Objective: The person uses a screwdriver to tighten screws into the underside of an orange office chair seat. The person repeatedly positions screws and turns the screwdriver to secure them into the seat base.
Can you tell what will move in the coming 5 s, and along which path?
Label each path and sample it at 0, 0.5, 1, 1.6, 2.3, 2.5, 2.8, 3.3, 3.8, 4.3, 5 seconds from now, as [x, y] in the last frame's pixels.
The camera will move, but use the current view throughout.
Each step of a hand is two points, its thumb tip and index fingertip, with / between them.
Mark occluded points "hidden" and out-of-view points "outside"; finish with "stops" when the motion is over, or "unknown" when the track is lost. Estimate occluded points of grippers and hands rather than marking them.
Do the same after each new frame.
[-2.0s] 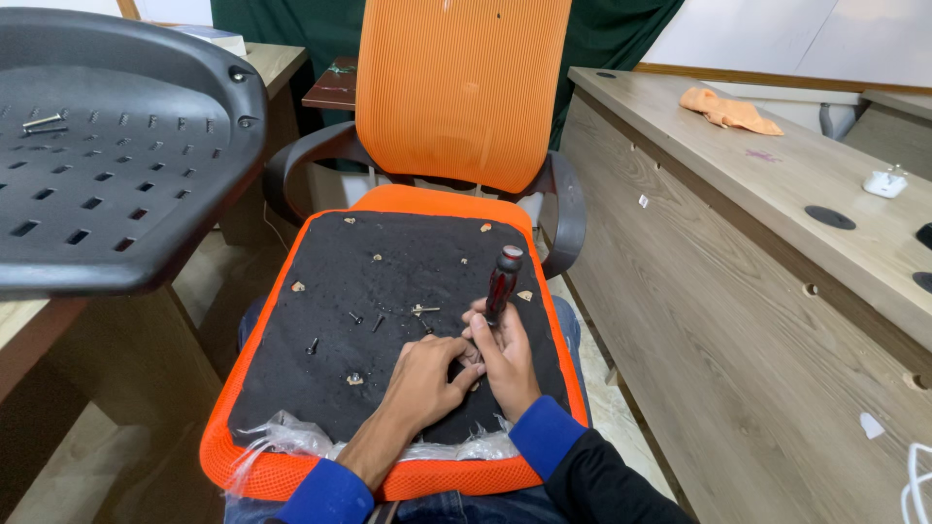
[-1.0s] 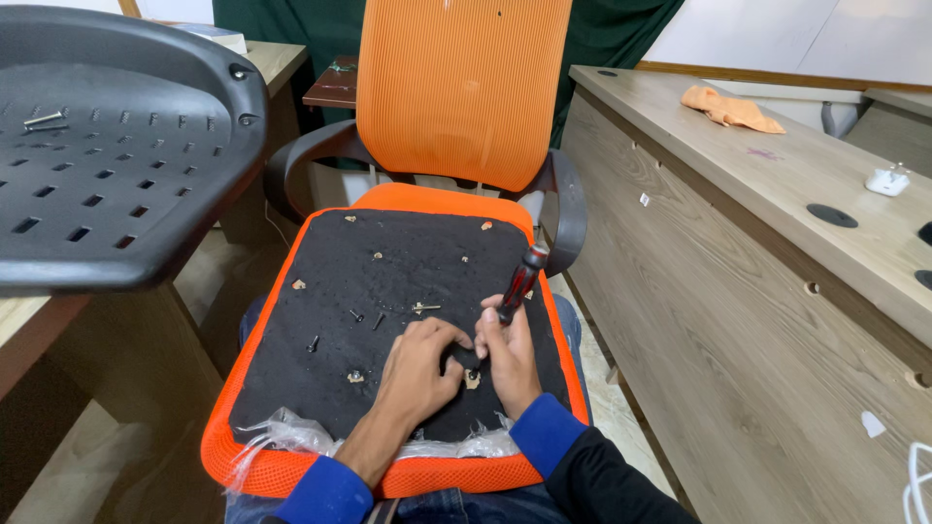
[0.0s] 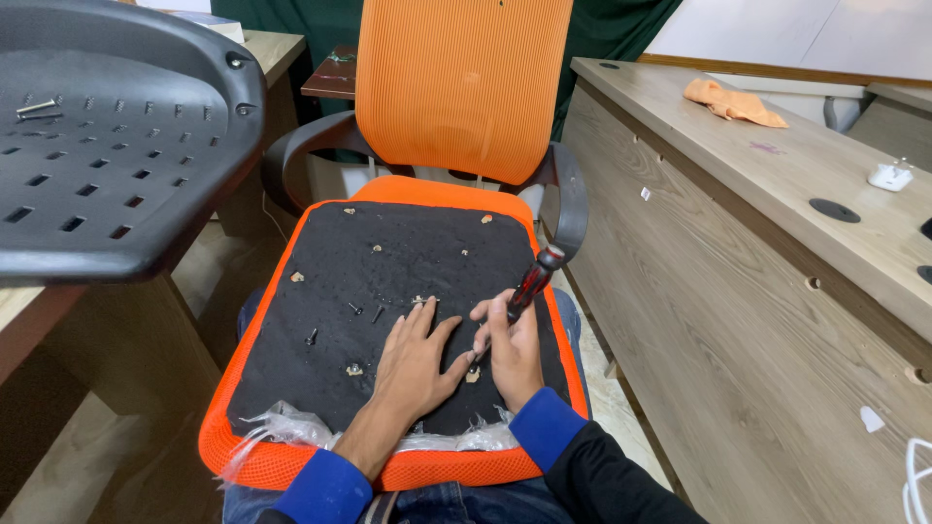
red and black screwdriver: [523, 295] [513, 290] [515, 292] [520, 291] [502, 285] [495, 286] [503, 282] [500, 284] [484, 274] stops
left hand: [468, 358]/[455, 317] [468, 358]/[455, 318] [468, 358]/[455, 318] [471, 358]/[454, 317] [469, 359]/[456, 317] [468, 360]/[456, 318] [471, 359]/[458, 317] [476, 375]/[470, 353] [478, 368]/[467, 355] [476, 375]/[469, 336] [460, 402]/[467, 361]
right hand: [497, 300]/[490, 298] [495, 299]/[486, 298] [489, 305]/[484, 301] [501, 302]/[488, 300] [502, 305]/[477, 292] [481, 307]/[473, 300] [505, 303]/[481, 287] [483, 311]/[472, 298] [477, 285]/[469, 280] [477, 282]/[472, 278] [497, 281]/[472, 268]

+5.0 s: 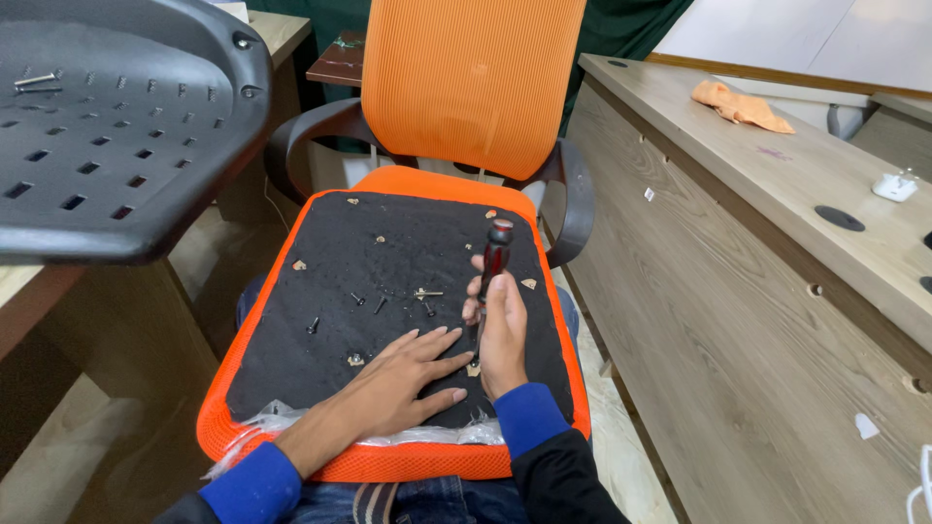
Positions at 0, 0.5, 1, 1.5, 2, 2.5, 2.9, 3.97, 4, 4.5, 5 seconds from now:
red and black screwdriver: [492, 268] [494, 269] [504, 272] [504, 270] [511, 274] [512, 279] [502, 277] [515, 279] stops
right hand: [502, 278]/[476, 264] [494, 281]/[479, 271] [502, 276]/[489, 268] [504, 274]/[486, 268] [512, 277]/[487, 267] [527, 278]/[498, 264] [491, 281]/[489, 273] [524, 276]/[493, 275] [528, 278]/[494, 274] [529, 281]/[500, 267] [533, 283]/[504, 269]

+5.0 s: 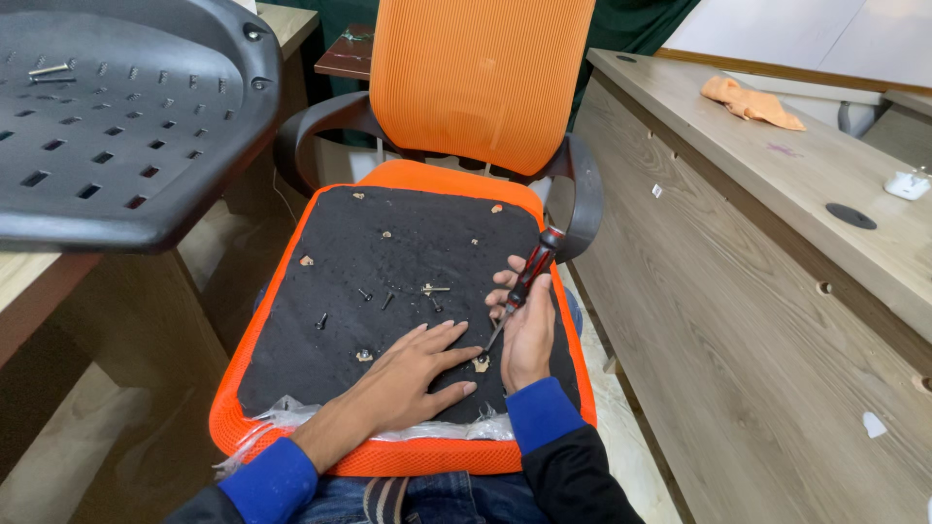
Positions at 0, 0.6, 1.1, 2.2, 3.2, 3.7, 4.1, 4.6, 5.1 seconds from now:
left hand: [470, 391]/[477, 350] [469, 391]/[477, 351] [469, 392]/[477, 351] [468, 391]/[475, 351] [459, 374]/[450, 313] [460, 367]/[447, 310] [460, 355]/[450, 296] [471, 320]/[454, 280] [466, 322]/[451, 285]
right hand: [543, 279]/[514, 266] [531, 275]/[510, 265] [519, 276]/[505, 270] [506, 276]/[506, 274] [514, 279]/[510, 271] [512, 276]/[504, 274] [532, 278]/[513, 266] [524, 278]/[508, 264] [517, 279]/[505, 269]

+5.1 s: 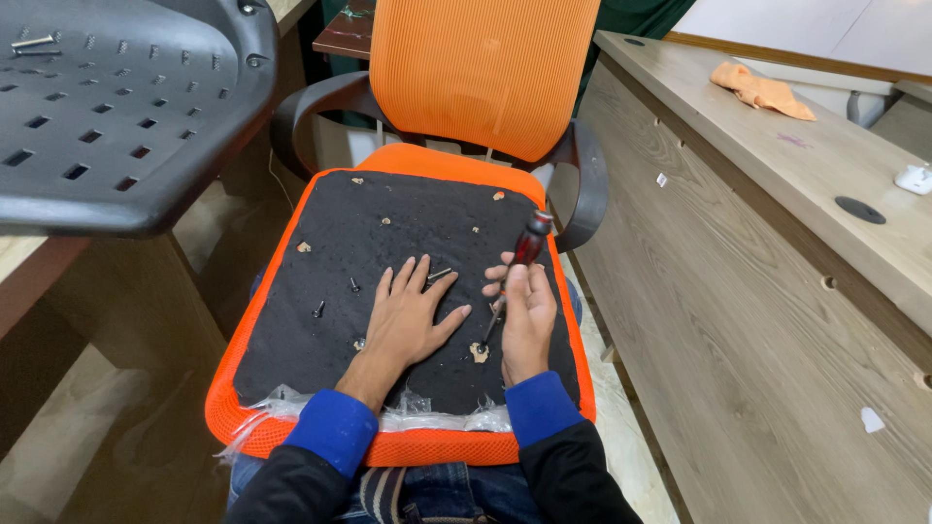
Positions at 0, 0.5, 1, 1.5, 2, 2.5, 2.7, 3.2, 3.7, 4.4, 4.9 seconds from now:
red and black screwdriver: [521, 259] [522, 266] [528, 264] [525, 264] [525, 262] [517, 259] [531, 274] [532, 276] [532, 271] [517, 262] [523, 270]

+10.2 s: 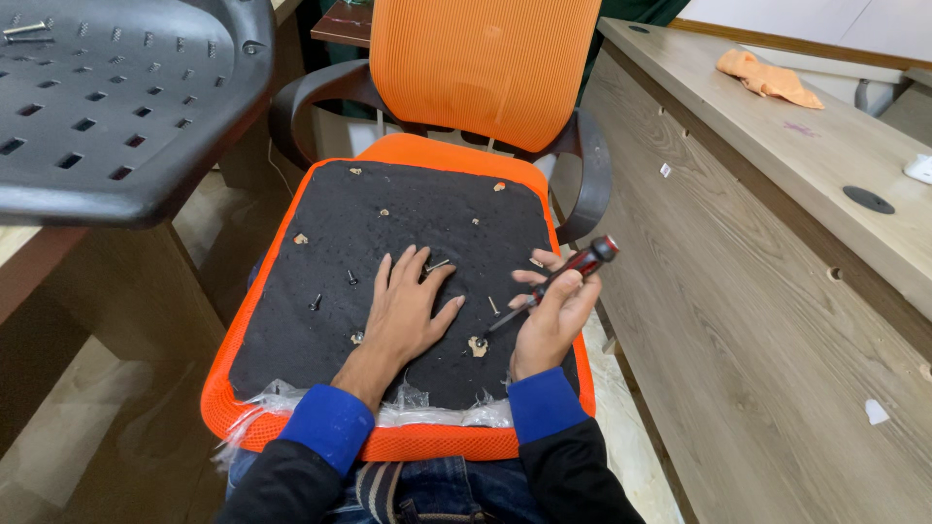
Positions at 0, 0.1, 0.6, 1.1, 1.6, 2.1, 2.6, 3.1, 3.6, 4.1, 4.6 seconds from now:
red and black screwdriver: [556, 281] [567, 276] [540, 273] [529, 274] [530, 276] [524, 262] [529, 262] [535, 261] [545, 267] [542, 269] [536, 266]
left hand: [460, 301]/[450, 265] [465, 310]/[466, 276] [475, 348]/[486, 328] [472, 345]/[487, 327] [473, 345]/[486, 330] [445, 298]/[436, 251] [447, 293]/[419, 256] stops
right hand: [575, 269]/[564, 254] [585, 272]/[576, 250] [562, 265]/[555, 232] [555, 269]/[522, 247] [552, 270]/[515, 254] [520, 265]/[505, 250] [517, 263]/[503, 253] [527, 260]/[508, 250] [539, 258]/[523, 257] [549, 261]/[527, 250] [541, 263]/[517, 251]

